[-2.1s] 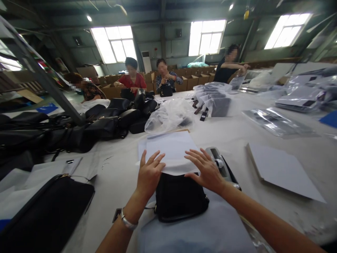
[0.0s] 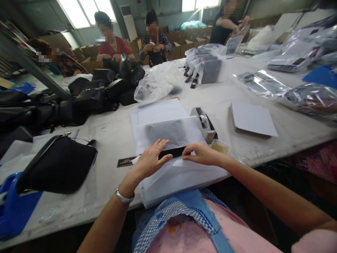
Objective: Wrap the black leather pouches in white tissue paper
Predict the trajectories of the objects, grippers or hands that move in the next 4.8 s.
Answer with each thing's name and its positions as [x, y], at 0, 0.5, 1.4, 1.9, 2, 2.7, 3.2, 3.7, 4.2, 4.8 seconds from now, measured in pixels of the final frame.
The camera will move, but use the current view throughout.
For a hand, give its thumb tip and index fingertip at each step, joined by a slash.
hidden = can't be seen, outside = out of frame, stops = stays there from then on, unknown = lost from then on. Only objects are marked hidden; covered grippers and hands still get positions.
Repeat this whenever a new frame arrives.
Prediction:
white tissue paper sheet: [171, 155] [169, 143] [166, 135] stops
strip of clear tape: hidden hidden hidden hidden hidden [212, 133] [213, 137] [209, 128] [174, 129] [177, 126]
left hand: [171, 156]/[169, 141] [160, 153]/[167, 151] [156, 132]/[160, 124] [167, 142]/[169, 134] stops
right hand: [184, 157]/[183, 159] [175, 157]/[173, 140] [174, 130]/[176, 130] [202, 119]/[202, 117] [208, 123]/[209, 123] [216, 136]/[215, 137] [215, 136]/[214, 139] [218, 127]/[210, 129] [177, 127]/[180, 125] [209, 124]/[209, 126]

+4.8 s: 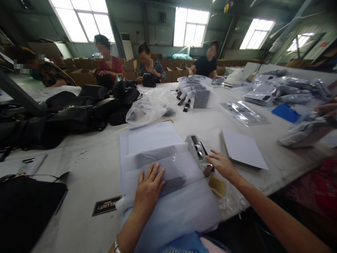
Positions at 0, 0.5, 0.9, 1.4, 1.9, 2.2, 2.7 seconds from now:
white tissue paper sheet: [162, 171] [163, 176] [161, 175] [159, 174] [154, 176] [148, 176] [148, 173]
strip of clear tape: hidden hidden [210, 169] [211, 169] [202, 172] [160, 172] [147, 160]
right hand: [206, 157]/[206, 158] [217, 170]/[215, 167] [213, 173]/[212, 172] [214, 170]/[214, 173] [212, 174]/[204, 173] [161, 172]/[165, 171] [149, 169]/[149, 152]

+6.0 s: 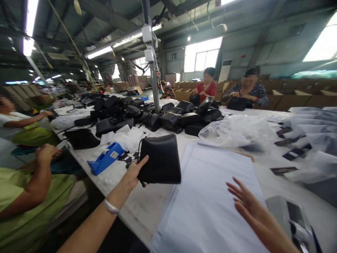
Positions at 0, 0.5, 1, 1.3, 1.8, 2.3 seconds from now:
black leather pouch: [160, 160] [214, 206] [224, 203] [217, 202] stops
left hand: [150, 156]/[152, 157] [180, 213]/[193, 199] [182, 193]/[182, 182] [174, 186]/[172, 179] [207, 218]/[213, 196] [209, 223]/[220, 205]
right hand: [238, 202]/[237, 183] [247, 200]/[235, 195] [249, 191]/[236, 193] [239, 189]/[232, 188] [275, 234]/[268, 221] outside

